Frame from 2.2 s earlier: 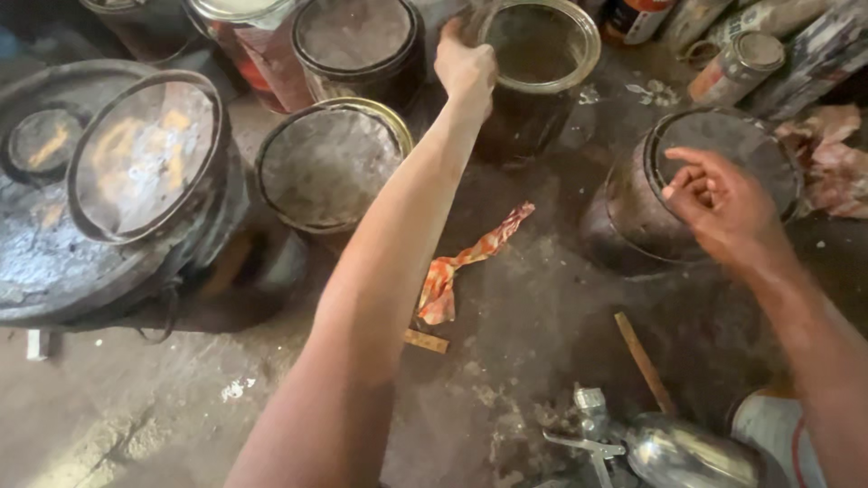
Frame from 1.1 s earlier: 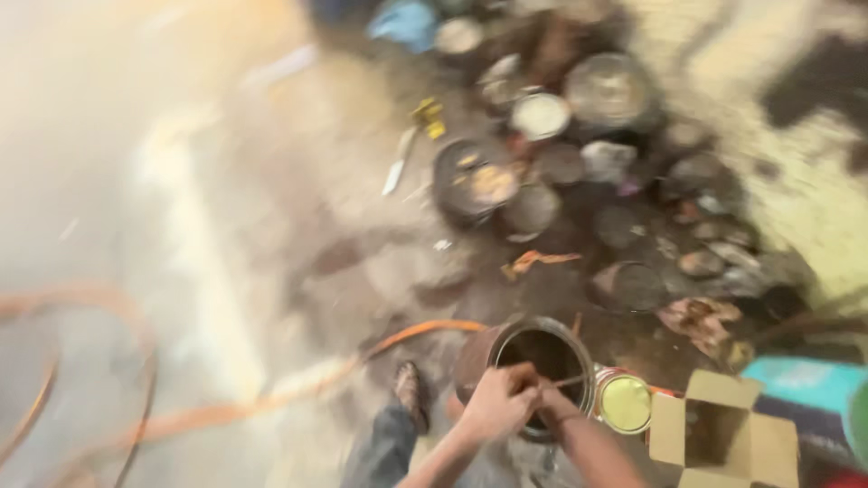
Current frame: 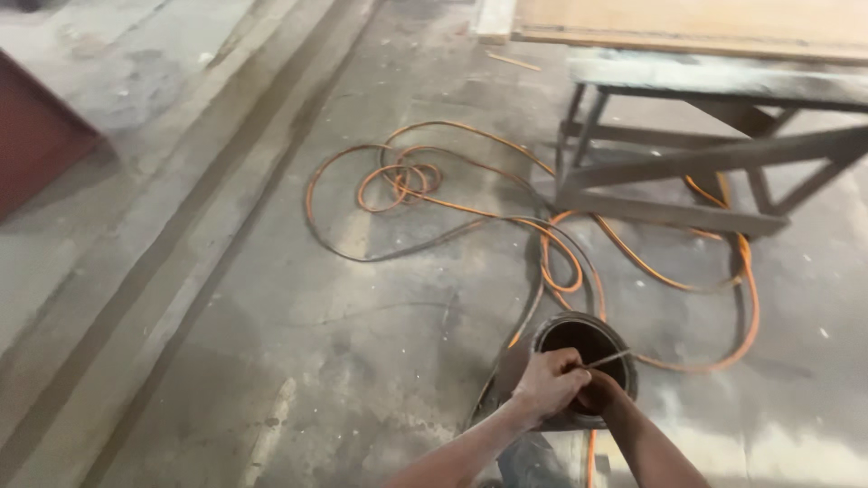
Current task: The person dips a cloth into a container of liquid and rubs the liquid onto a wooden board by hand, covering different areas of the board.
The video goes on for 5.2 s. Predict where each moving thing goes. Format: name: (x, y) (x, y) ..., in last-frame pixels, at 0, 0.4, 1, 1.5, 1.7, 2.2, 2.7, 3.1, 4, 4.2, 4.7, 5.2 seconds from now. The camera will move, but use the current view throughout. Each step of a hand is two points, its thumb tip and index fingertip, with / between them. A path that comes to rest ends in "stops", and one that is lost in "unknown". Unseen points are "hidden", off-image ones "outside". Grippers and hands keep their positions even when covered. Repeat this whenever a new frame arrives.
dark open metal can with wire handle: (567, 369) (540, 304) (470, 176) (432, 110) (429, 83) (430, 23) outside outside outside outside outside outside
left hand: (584, 377)/(582, 378) (549, 289)/(540, 301) (476, 145)/(467, 163) (431, 80)/(426, 95) (438, 62)/(436, 76) (423, 6)/(418, 22) outside outside outside outside outside outside
right hand: (560, 366)/(549, 364) (538, 297)/(529, 300) (481, 176)/(477, 183) (442, 113)/(441, 120) (432, 69)/(431, 77) (414, 20)/(416, 27) (392, 21)/(397, 26) outside outside outside outside outside

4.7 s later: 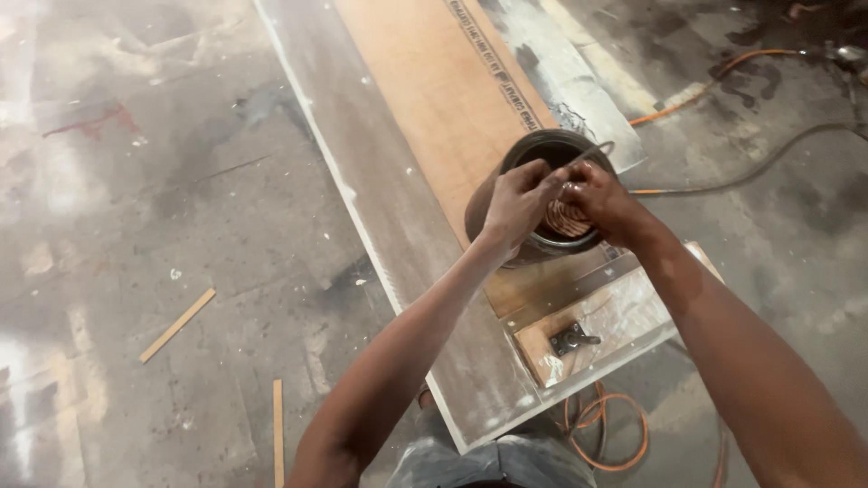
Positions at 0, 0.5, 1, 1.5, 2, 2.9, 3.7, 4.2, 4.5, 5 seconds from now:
dark open metal can with wire handle: (542, 199) (546, 197) (551, 198) (548, 198) (548, 196) (550, 199) (549, 203) (543, 205) (511, 201) (511, 201)
orange-brown striped cloth: (568, 214) (543, 188) (549, 198) (576, 175) (594, 161) (560, 223) (630, 196) (581, 248) (641, 369) (605, 481)
left hand: (564, 171)/(553, 196) (521, 192)/(517, 173) (495, 178)/(489, 155) (502, 188)/(496, 150) (508, 194)/(504, 143) (506, 189)/(503, 140) (507, 178)/(510, 141) (498, 172)/(498, 140) (509, 266)/(509, 244) (598, 439)/(589, 426)
right hand: (562, 183)/(554, 183) (541, 170)/(537, 171) (540, 163)/(549, 164) (566, 166)/(569, 167) (569, 145)/(580, 152) (568, 244)/(560, 239) (613, 171)/(611, 183) (565, 273)/(570, 225) (656, 376)/(655, 330) outside/(642, 482)

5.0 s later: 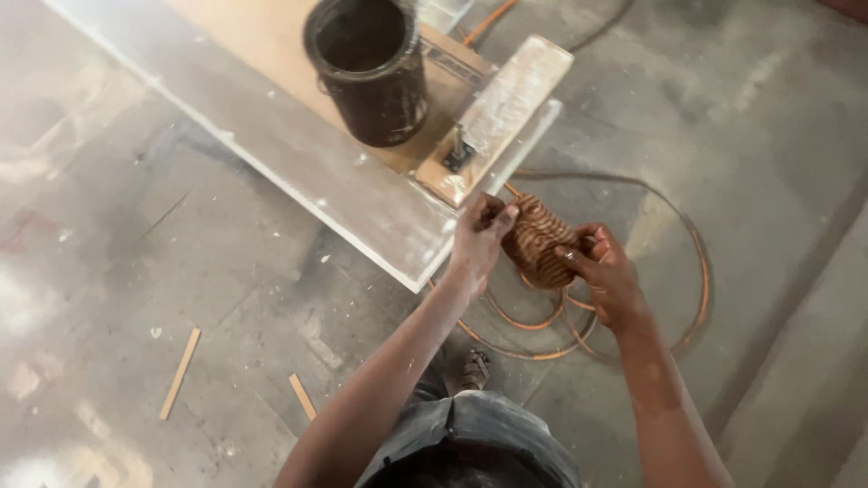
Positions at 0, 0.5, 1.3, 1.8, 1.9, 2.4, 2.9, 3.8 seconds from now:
orange-brown striped cloth: (540, 244) (521, 292) (486, 349) (497, 356) (535, 346) (612, 424) (596, 398) (563, 371)
left hand: (515, 212)/(511, 214) (493, 285)/(498, 274) (451, 327)/(463, 305) (483, 336)/(501, 312) (499, 344)/(510, 307) (601, 390)/(621, 336) (638, 375)/(630, 363) (504, 271)/(499, 265)
right hand: (561, 248)/(569, 231) (543, 292)/(548, 279) (505, 358)/(526, 340) (552, 387)/(558, 380) (581, 384)/(585, 384) (683, 390)/(676, 383) (648, 435)/(656, 422) (866, 459)/(847, 420)

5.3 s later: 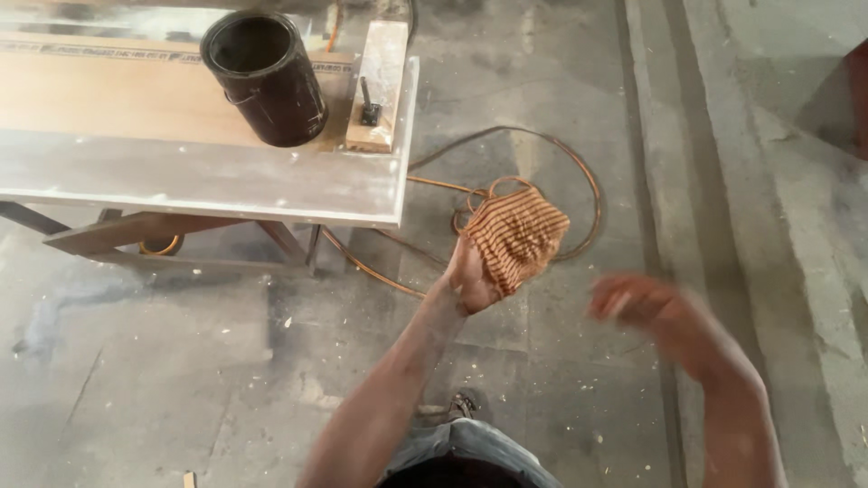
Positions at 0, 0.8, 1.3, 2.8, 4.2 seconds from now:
orange-brown striped cloth: (517, 237) (575, 279) (537, 290) (532, 259) (529, 215)
left hand: (492, 209)/(534, 211) (474, 278)/(491, 289) (485, 242)/(527, 255) (518, 269)/(517, 256) (523, 202)/(517, 205)
right hand: (603, 303)/(591, 289) (626, 217)/(584, 227) (622, 259)/(603, 270) (575, 251)/(551, 248) (550, 198)/(537, 203)

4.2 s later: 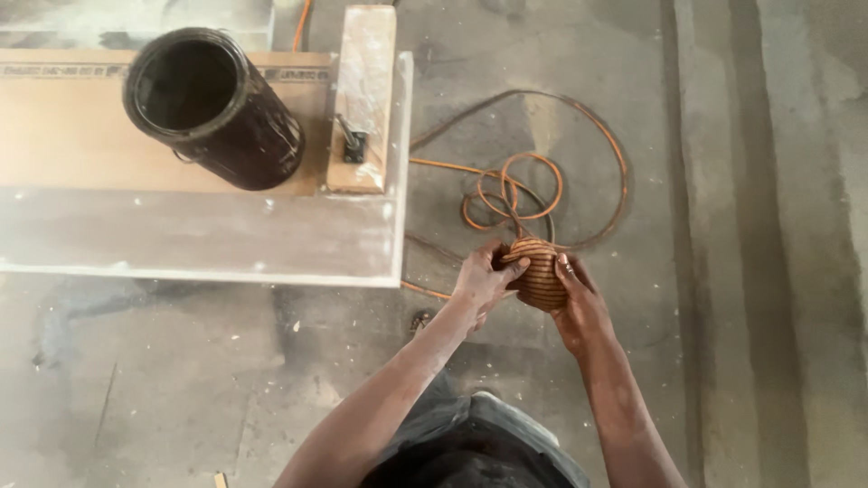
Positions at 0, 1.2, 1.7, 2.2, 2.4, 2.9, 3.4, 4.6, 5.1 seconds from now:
orange-brown striped cloth: (536, 272) (563, 59) outside outside outside outside outside outside outside
left hand: (529, 260)/(522, 257) (547, 47)/(542, 51) outside outside outside outside outside outside outside
right hand: (563, 256)/(546, 254) (583, 35)/(559, 45) outside outside outside outside outside outside outside

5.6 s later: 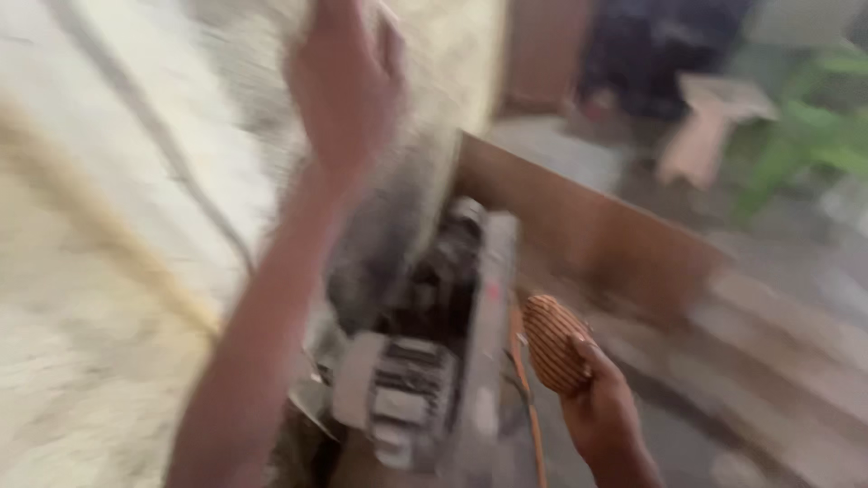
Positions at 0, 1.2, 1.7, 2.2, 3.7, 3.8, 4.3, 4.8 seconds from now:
orange-brown striped cloth: (556, 343) outside outside outside hidden hidden hidden hidden
right hand: (582, 336)/(563, 320) outside outside outside unknown

